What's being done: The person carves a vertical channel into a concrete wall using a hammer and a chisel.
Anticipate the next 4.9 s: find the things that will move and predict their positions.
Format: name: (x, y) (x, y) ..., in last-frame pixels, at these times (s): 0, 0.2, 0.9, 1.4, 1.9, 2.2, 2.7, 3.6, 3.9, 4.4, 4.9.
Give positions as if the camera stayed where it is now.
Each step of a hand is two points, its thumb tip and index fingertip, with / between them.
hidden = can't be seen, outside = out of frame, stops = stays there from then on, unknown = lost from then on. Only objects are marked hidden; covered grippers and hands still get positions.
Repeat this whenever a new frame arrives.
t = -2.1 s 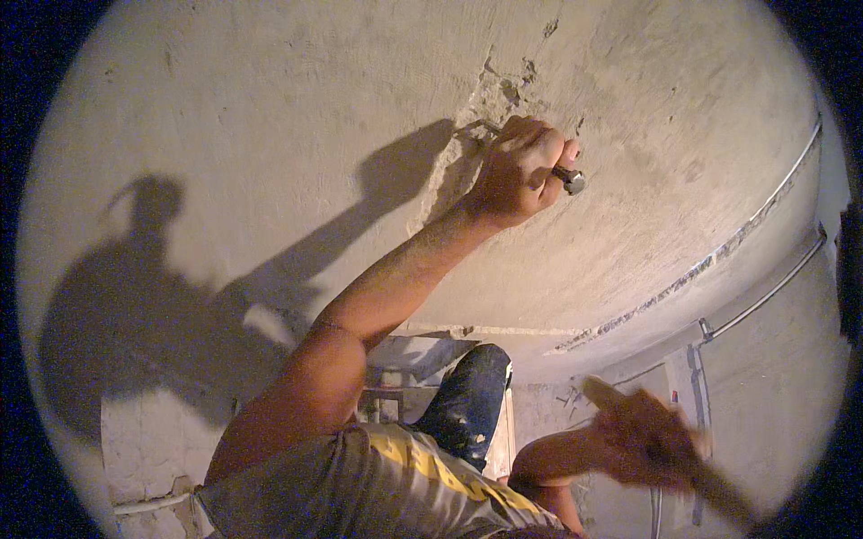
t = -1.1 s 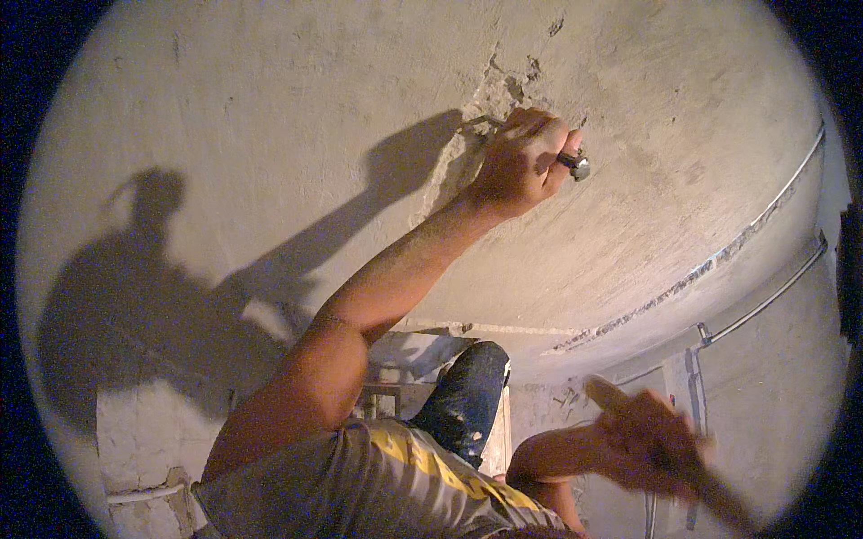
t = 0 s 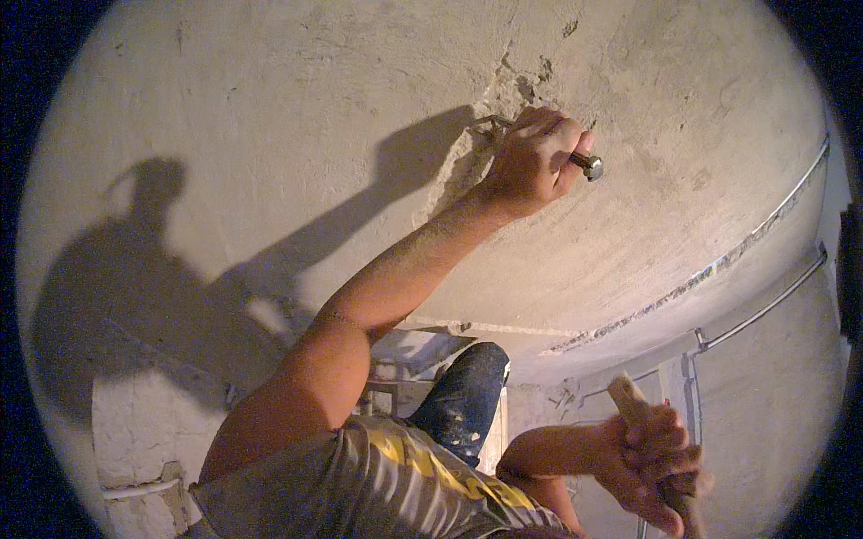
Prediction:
steel chisel: (576, 159) (567, 152) (569, 150) (563, 144) (559, 144) (564, 139) (564, 141) (518, 225) (520, 245) (556, 174) (564, 156)
wooden-handled ball-peen hammer: (674, 488) (616, 253) (716, 473) (719, 479) (724, 464) (613, 246) (615, 239) (649, 333) (647, 345) (698, 456) (693, 470)
left hand: (586, 145)/(572, 142) (577, 142)/(569, 138) (580, 143)/(565, 137) (562, 140)/(565, 127) (557, 138)/(560, 126) (565, 139)/(567, 128) (579, 147)/(566, 141) (530, 218)/(523, 210) (540, 230)/(520, 226) (567, 150)/(559, 152) (569, 134)/(555, 141)
right hand: (671, 517)/(668, 467) (566, 301)/(557, 315) (690, 430)/(664, 417) (657, 474)/(660, 422) (693, 429)/(664, 425) (579, 285)/(563, 317) (577, 288)/(564, 310) (634, 354)/(598, 352) (627, 370)/(592, 363) (678, 452)/(657, 407) (675, 452)/(646, 433)

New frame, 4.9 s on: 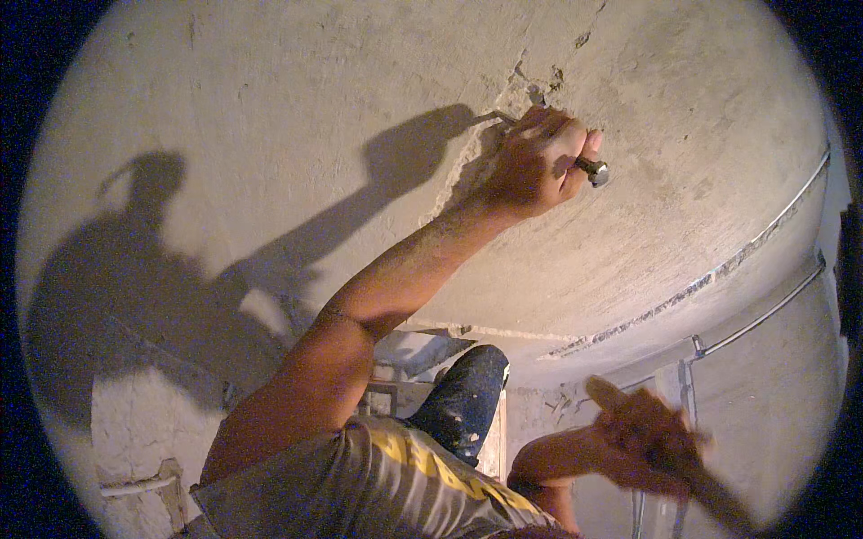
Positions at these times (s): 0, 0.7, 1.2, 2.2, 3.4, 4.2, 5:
steel chisel: (583, 164) (584, 157) (580, 156) (583, 154) (581, 161) (577, 151) (570, 149)
wooden-handled ball-peen hammer: (699, 478) (672, 396) (670, 397) (674, 425) (669, 315) (671, 328) (717, 378)
left hand: (589, 143)/(575, 149) (593, 142)/(581, 143) (575, 148)/(580, 139) (582, 148)/(584, 138) (574, 158)/(585, 146) (586, 141)/(577, 135) (564, 149)/(569, 135)
right hand: (681, 461)/(653, 441) (628, 333)/(598, 321) (604, 329)/(593, 325) (575, 355)/(578, 346) (616, 335)/(599, 342) (596, 335)/(588, 338) (631, 379)/(625, 361)

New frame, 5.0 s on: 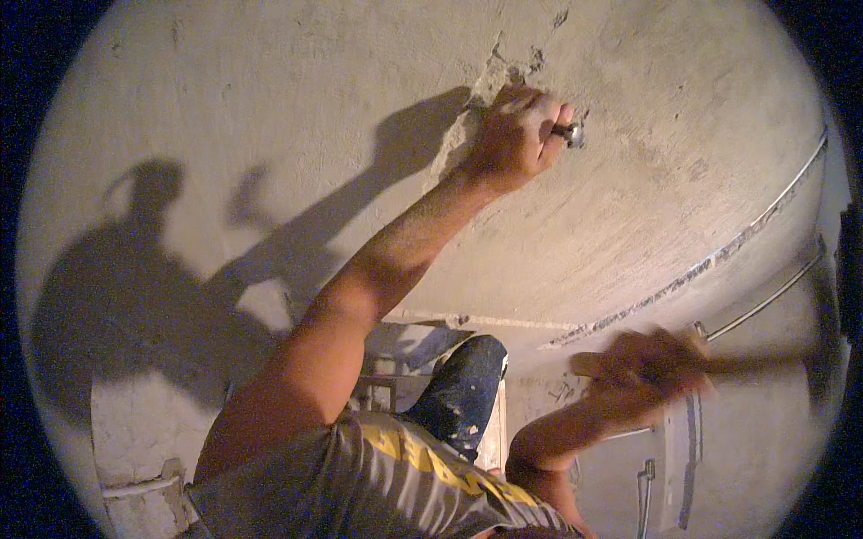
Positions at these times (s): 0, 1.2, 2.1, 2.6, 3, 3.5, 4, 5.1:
steel chisel: (560, 131) (557, 176) (556, 187) (550, 181) (551, 180) (546, 171) (537, 169) (530, 166)
wooden-handled ball-peen hammer: (721, 365) (701, 431) (639, 313) (643, 316) (585, 279) (590, 273) (604, 283) (674, 394)
left hand: (552, 131)/(558, 116) (566, 163)/(553, 162) (561, 166)/(551, 172) (554, 159)/(548, 162) (555, 158)/(545, 161) (552, 152)/(543, 155) (544, 148)/(537, 155) (536, 142)/(526, 145)
right hand: (631, 369)/(624, 350) (684, 439)/(662, 402) (613, 352)/(583, 351) (604, 348)/(581, 355) (558, 316)/(541, 337) (568, 325)/(552, 337) (575, 327)/(556, 337) (650, 396)/(623, 384)

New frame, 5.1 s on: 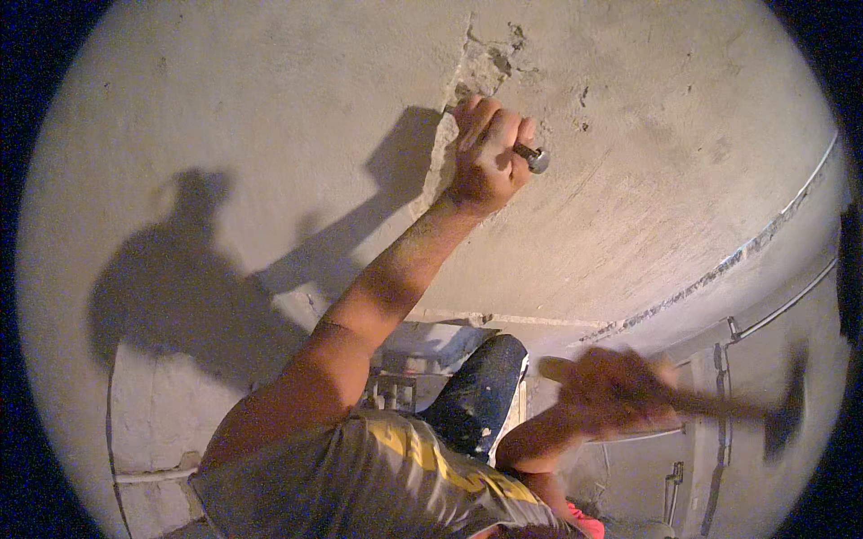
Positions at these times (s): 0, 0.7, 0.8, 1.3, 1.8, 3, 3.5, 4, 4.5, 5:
steel chisel: (522, 150) (515, 144) (497, 147) (523, 182) (546, 163) (546, 159) (544, 142) (532, 125) (538, 146) (546, 202)
wooden-handled ball-peen hammer: (688, 400) (561, 242) (563, 249) (667, 438) (688, 438) (623, 309) (580, 251) (582, 235) (590, 248) (643, 327)
left hand: (525, 124)/(515, 129) (513, 116)/(502, 121) (509, 119)/(499, 125) (534, 170)/(521, 165) (548, 146)/(538, 144) (546, 138)/(532, 139) (545, 123)/(532, 125) (535, 120)/(529, 122) (544, 132)/(539, 130) (565, 191)/(551, 180)
right hand: (660, 401)/(631, 386) (561, 322)/(539, 331) (557, 304)/(538, 322) (655, 454)/(628, 409) (687, 456)/(663, 411) (583, 320)/(562, 329) (585, 308)/(560, 319) (556, 285)/(549, 291) (561, 283)/(548, 299) (616, 352)/(586, 339)

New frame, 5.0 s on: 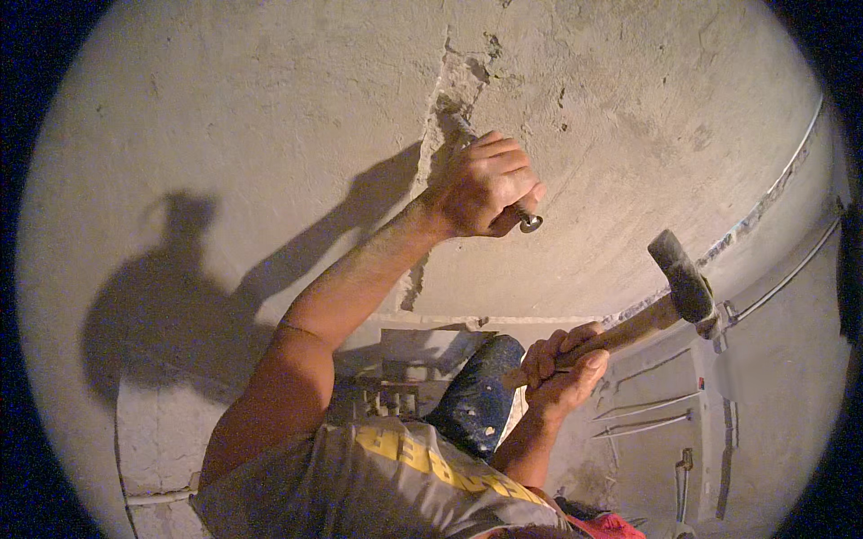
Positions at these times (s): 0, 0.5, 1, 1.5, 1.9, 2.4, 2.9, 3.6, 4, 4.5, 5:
steel chisel: (518, 212) (471, 281) hidden hidden hidden hidden hidden hidden hidden hidden hidden
wooden-handled ball-peen hammer: (631, 329) (546, 346) (482, 364) stops
left hand: (536, 198)/(520, 188) (496, 276)/(473, 274) (409, 345)/(403, 341) (431, 359)/(428, 358) (427, 362)/(424, 363) (431, 361)/(430, 370) (433, 362)/(434, 371) (436, 363)/(437, 372) (434, 364)/(434, 372) (426, 358)/(426, 365) (420, 353)/(420, 361)
right hand: (604, 357)/(573, 345) (518, 362)/(516, 366) (474, 386)/(478, 394) stops

